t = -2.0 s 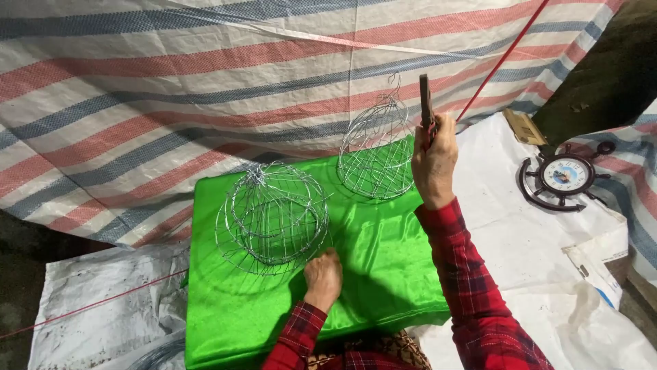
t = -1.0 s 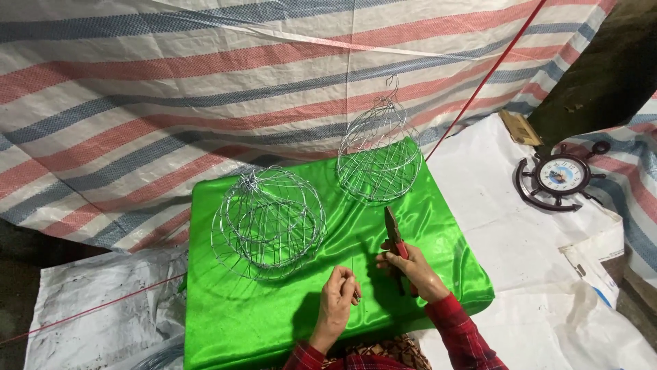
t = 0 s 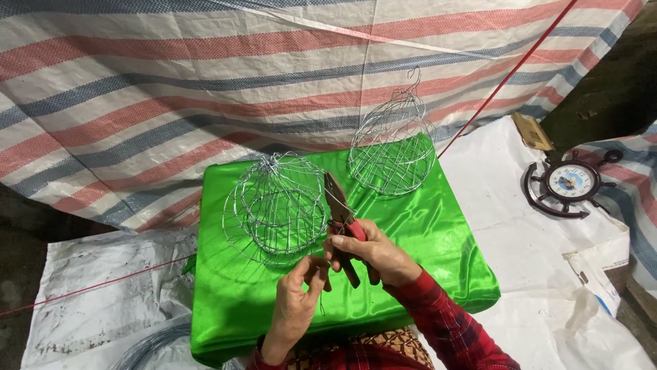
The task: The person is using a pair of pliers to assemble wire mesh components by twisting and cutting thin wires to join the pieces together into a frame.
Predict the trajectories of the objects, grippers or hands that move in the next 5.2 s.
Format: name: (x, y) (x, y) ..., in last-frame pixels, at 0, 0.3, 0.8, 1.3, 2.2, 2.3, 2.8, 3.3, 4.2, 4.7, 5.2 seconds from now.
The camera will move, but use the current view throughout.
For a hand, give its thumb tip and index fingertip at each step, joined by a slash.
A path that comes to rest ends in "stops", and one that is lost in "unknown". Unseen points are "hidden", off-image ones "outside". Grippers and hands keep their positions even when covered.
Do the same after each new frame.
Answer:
red-handled pliers: (346, 223) (348, 220) (339, 244) (333, 254) (331, 251) (330, 252) (327, 252) (323, 252) (335, 239) (339, 239) (334, 248)
thin wire piece: (323, 267) (319, 253) (283, 249) (272, 252) (280, 254) (280, 255) (286, 256) (288, 254) (286, 244) (286, 238) (289, 233)
left hand: (327, 271)/(334, 263) (315, 275)/(321, 278) (267, 268)/(265, 265) (255, 256)/(259, 262) (269, 265)/(269, 268) (272, 269)/(271, 269) (281, 280)/(282, 278) (290, 268)/(297, 256) (291, 248)/(297, 252) (287, 243)/(292, 240) (288, 234)/(292, 232)
right hand: (332, 242)/(334, 251) (338, 237)/(327, 238) (336, 259)/(325, 259) (334, 266)/(309, 272) (332, 259)/(306, 269) (333, 261)/(306, 270) (334, 262)/(304, 271) (318, 268)/(304, 271) (341, 258)/(339, 257) (341, 259)/(341, 257) (334, 263)/(318, 269)

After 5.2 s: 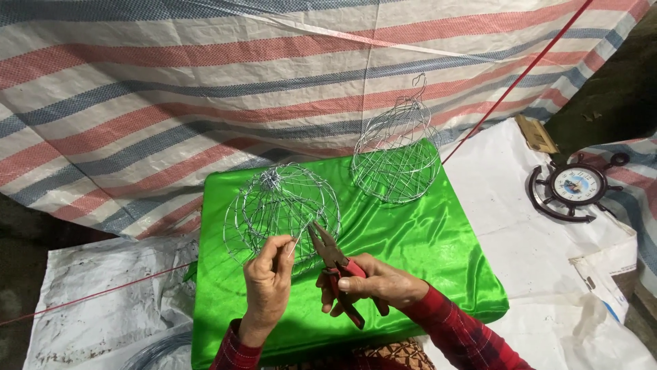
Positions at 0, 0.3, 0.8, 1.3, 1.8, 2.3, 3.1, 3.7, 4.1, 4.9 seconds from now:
red-handled pliers: (338, 267) (332, 261) (329, 260) (324, 260) (323, 261) (320, 263) (323, 250) (337, 245) (339, 244) (344, 216)
thin wire piece: (291, 249) (286, 248) (284, 248) (279, 250) (278, 249) (279, 251) (282, 251) (281, 264) (282, 265) (281, 245)
left hand: (290, 250)/(294, 247) (287, 248)/(289, 247) (285, 248)/(287, 246) (280, 250)/(283, 248) (279, 251)/(280, 245) (279, 250)/(279, 246) (284, 251)/(289, 251) (286, 261)/(291, 265) (286, 262)/(291, 264) (291, 234)/(296, 239)
right hand: (339, 285)/(322, 289) (332, 276)/(317, 280) (328, 276)/(314, 280) (322, 279)/(309, 282) (321, 280)/(306, 283) (317, 283)/(307, 287) (319, 266)/(317, 269) (345, 250)/(348, 247) (356, 244)/(355, 244) (357, 214)/(357, 211)

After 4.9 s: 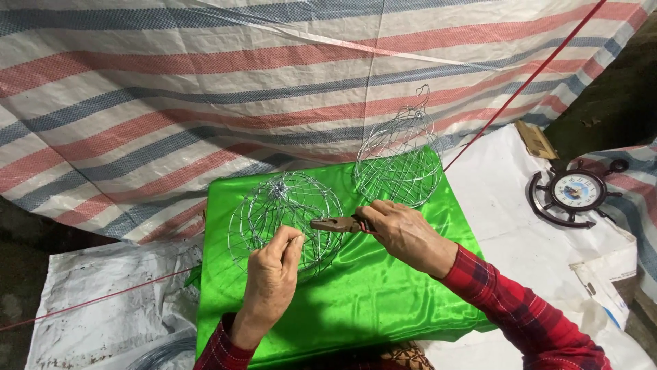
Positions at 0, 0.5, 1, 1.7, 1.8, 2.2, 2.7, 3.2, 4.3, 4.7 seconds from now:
red-handled pliers: (351, 224) (350, 220) (351, 227) (341, 291) (340, 288) (342, 272) (343, 261) (343, 245) (337, 268) (338, 272)
thin wire piece: (289, 253) (288, 254) (297, 255) (289, 249) (293, 250) (308, 259) (311, 268) (307, 270) (296, 256) (292, 252)
left hand: (299, 243)/(304, 247) (299, 246)/(301, 249) (305, 251)/(308, 243) (289, 252)/(291, 245) (292, 254)/(292, 247) (309, 263)/(315, 265) (309, 275)/(323, 279) (300, 278)/(313, 287) (294, 263)/(302, 263) (291, 262)/(293, 253)
right hand: (364, 223)/(363, 220) (371, 215)/(365, 204) (368, 234)/(361, 221) (347, 320)/(325, 326) (344, 314)/(324, 319) (339, 295)/(326, 299) (338, 281)/(337, 282) (355, 255)/(357, 252) (340, 289)/(334, 288) (337, 296)/(324, 291)

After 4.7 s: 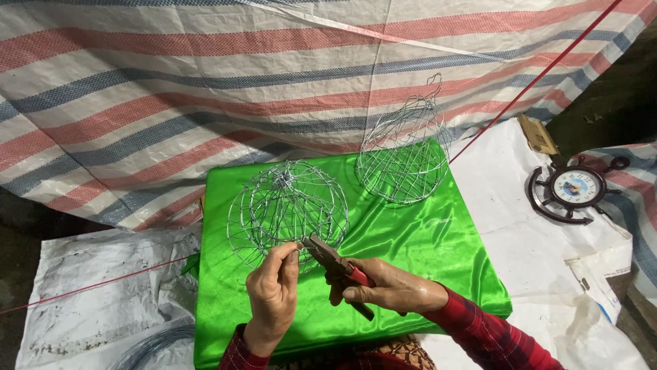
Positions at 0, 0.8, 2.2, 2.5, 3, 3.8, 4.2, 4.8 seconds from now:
red-handled pliers: (343, 270) (339, 262) (341, 254) (342, 255) (344, 257) (342, 268) (351, 274) (355, 226)
thin wire piece: (294, 248) (287, 245) (247, 270) (234, 263) (230, 245) (241, 273) (265, 246) (264, 238)
left hand: (293, 258)/(294, 248) (297, 244)/(297, 232) (292, 240)/(296, 234) (278, 232)/(287, 230) (295, 223)/(297, 226) (280, 237)/(288, 229) (273, 251)/(275, 243) (272, 245)/(277, 245)
right hand: (343, 295)/(328, 289) (339, 284)/(339, 283) (346, 275)/(354, 274) (347, 276)/(350, 274) (346, 280)/(339, 277) (343, 291)/(335, 288) (351, 296)/(343, 293) (352, 249)/(350, 243)

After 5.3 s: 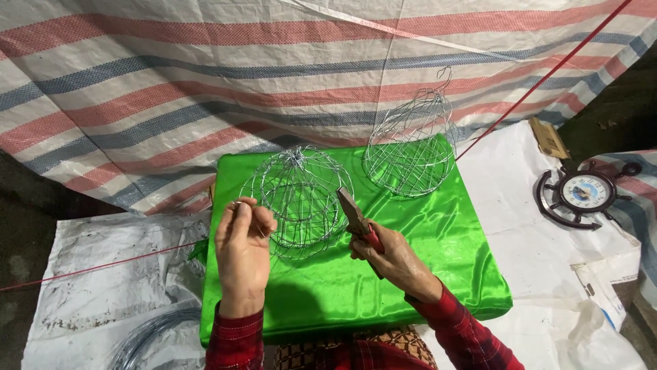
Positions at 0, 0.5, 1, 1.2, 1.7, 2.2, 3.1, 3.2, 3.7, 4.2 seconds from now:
red-handled pliers: (360, 226) (352, 252) (336, 242) (326, 230) (304, 230) (365, 205) (345, 216) stops
thin wire piece: (246, 209) (223, 219) (252, 253) (282, 257) (290, 247) (204, 178) (277, 194) (273, 196) (227, 248) (261, 266)
left hand: (245, 207)/(253, 201) (206, 208)/(213, 209) (229, 249)/(239, 243) (256, 257)/(269, 249) (295, 256)/(289, 246) (215, 177)/(234, 172) (278, 194)/(288, 199) (272, 195)/(284, 199) (202, 246)/(214, 234) (242, 243)/(239, 236)
right hand: (348, 250)/(359, 246) (341, 268)/(329, 254) (325, 257)/(315, 232) (317, 244)/(315, 224) (302, 249)/(294, 223) (343, 224)/(336, 207) (330, 233)/(336, 226) (328, 233)/(334, 226) (337, 235)/(331, 222) (324, 233)/(330, 223)

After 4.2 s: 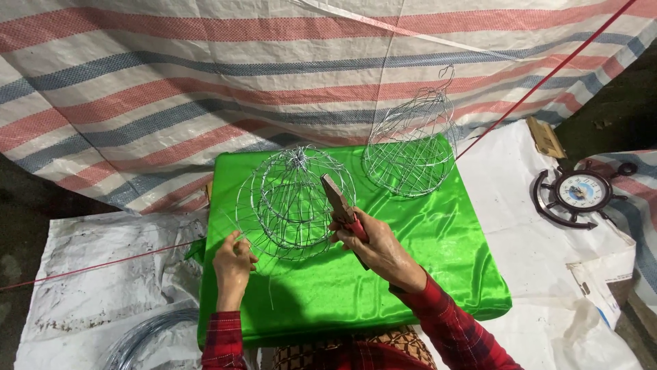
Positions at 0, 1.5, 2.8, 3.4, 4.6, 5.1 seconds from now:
red-handled pliers: (346, 216) (338, 228) (332, 223) (321, 235) (341, 246) (354, 248)
thin wire piece: (261, 265) hidden hidden hidden (247, 284) (247, 284)
left hand: (242, 243)/(239, 235) (308, 188)/(286, 155) (307, 193)/(289, 160) (286, 186)/(288, 164) unknown
right hand: (328, 234)/(333, 224) (330, 245)/(316, 242) (317, 237)/(316, 252) (311, 249)/(294, 253) (332, 261)/(317, 260) (344, 263)/(331, 264)

